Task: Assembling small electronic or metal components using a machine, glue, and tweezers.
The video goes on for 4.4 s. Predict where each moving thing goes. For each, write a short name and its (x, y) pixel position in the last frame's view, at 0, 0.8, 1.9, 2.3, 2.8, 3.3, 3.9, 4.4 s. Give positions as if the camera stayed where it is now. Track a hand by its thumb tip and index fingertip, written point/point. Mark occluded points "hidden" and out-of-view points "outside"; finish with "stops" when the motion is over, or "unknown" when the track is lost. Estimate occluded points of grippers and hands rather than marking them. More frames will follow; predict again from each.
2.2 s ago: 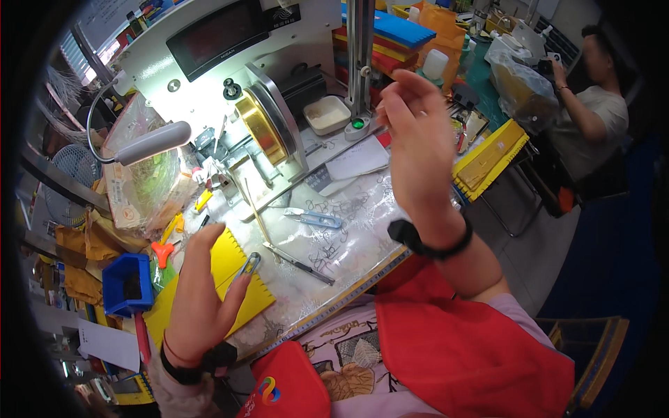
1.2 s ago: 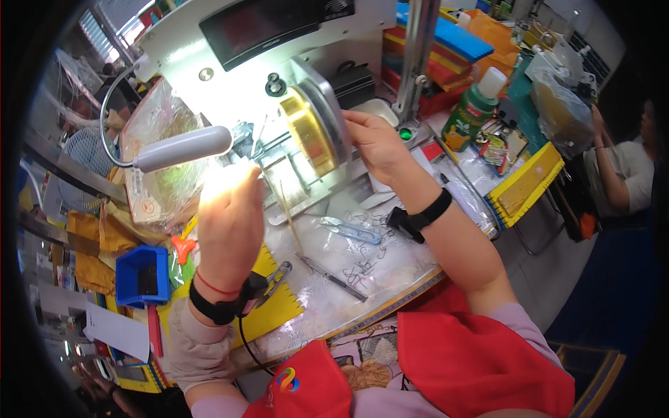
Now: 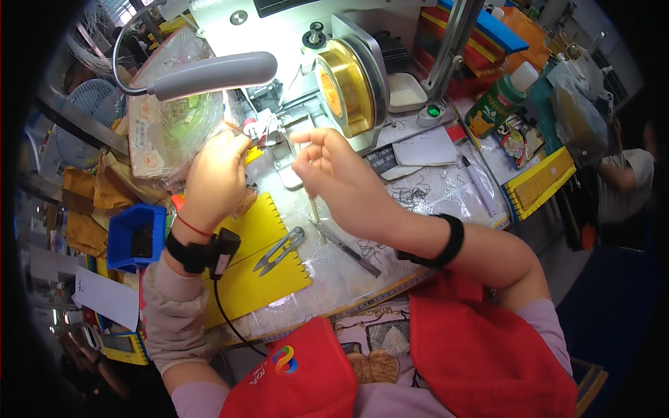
light blue thread snips: (377, 201) (377, 201) (377, 201) (377, 201) (377, 201) (377, 201) (377, 201) (382, 225)
thin wooden stick: (313, 204) (313, 204) (328, 189) (335, 183) (324, 192) stops
left hand: (238, 152)/(248, 140) (269, 97)/(285, 87) (251, 115)/(258, 113) (244, 106)/(258, 106) (259, 110)/(265, 105) (258, 136)/(264, 137) (262, 158)/(269, 151) (236, 132)/(238, 127)
right hand: (298, 172)/(291, 147) (291, 148)/(290, 153) (324, 202)/(326, 191) (330, 197)/(323, 184) (340, 236)/(318, 216) (346, 323)/(329, 311) (384, 199)/(379, 192) (390, 235)/(384, 223)

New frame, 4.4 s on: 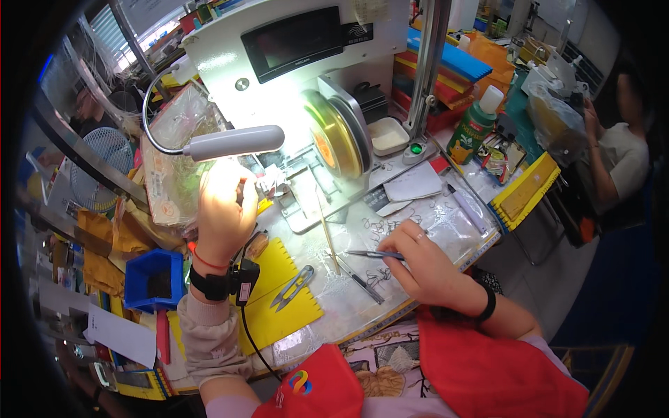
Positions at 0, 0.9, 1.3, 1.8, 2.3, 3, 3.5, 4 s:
light blue thread snips: (380, 254) (421, 267) (420, 273) (407, 285) (409, 283) (412, 282) (415, 281) (424, 281)
left hand: (248, 183)/(249, 179) (271, 175)/(268, 171) (270, 176)/(268, 173) (265, 177)/(263, 172) (272, 177)/(271, 174) (272, 177)/(271, 171) (268, 180)/(266, 176) (262, 196)/(260, 193)
right hand: (389, 263)/(383, 252) (408, 265)/(402, 268) (401, 277)/(404, 277) (382, 291)/(395, 287) (392, 285)/(399, 285) (395, 285)/(403, 284) (397, 282)/(401, 283) (401, 285)/(401, 288)

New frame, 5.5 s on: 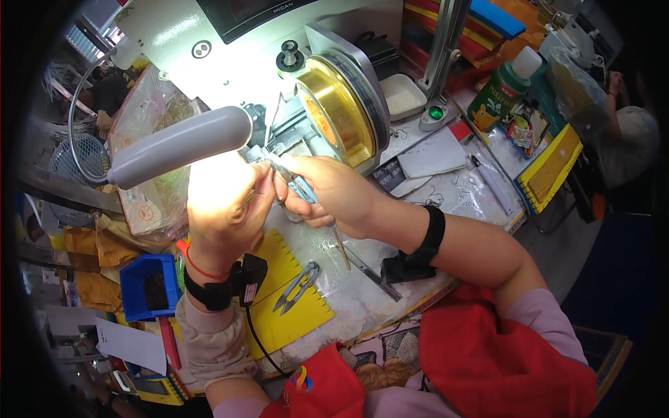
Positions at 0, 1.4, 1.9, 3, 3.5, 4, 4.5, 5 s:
light blue thread snips: (296, 184) (308, 126) (331, 161) (365, 215) stops
white plastic glue bottle: (526, 63) (526, 63) (526, 63) (526, 63) (546, 123) (401, 161) (463, 140) (539, 56)
left hand: (263, 175)/(266, 166) (253, 163)/(245, 139) (289, 193)/(284, 192) (291, 193)/(295, 196) (306, 199)/(311, 194) (301, 207)/(313, 203) (303, 201)/(314, 198) (297, 202)/(305, 194)
right hand: (285, 155)/(280, 194) (276, 145)/(279, 147) (299, 170)/(306, 179) (443, 122)/(472, 80) (522, 112)/(522, 69) (357, 169)/(361, 149) (472, 125)/(433, 116) (535, 49)/(546, 50)

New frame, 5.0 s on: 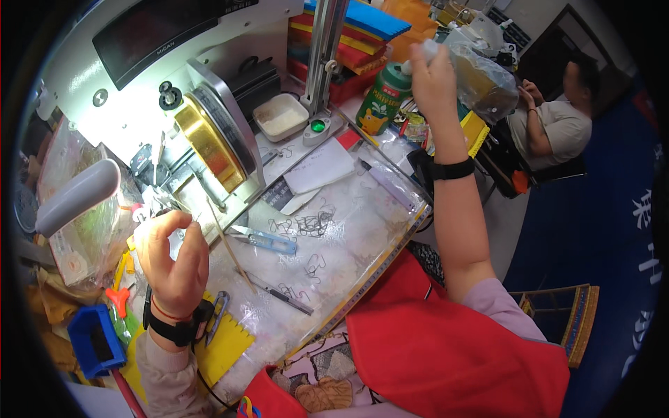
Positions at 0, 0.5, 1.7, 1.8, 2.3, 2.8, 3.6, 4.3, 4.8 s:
white plastic glue bottle: (428, 52) (410, 58) stops
slim metal utility knife: (282, 296) (282, 296) (275, 236) (273, 235) (295, 262) (266, 221) (300, 272) stops
left hand: (195, 236)/(198, 227) (213, 232)/(213, 228) (208, 229)/(204, 232) (207, 229)/(204, 232) (197, 226)/(192, 228) (195, 222)/(192, 225) (196, 153)/(187, 142) (266, 203)/(260, 193) (260, 230)/(263, 232)
right hand: (424, 46)/(438, 45) (304, 305)/(304, 284) (244, 233)/(237, 225) (245, 234)/(237, 227) (281, 264)/(265, 264) (249, 232)/(233, 217) (232, 132)/(225, 126) (299, 147)/(299, 147) (309, 200)/(297, 198)

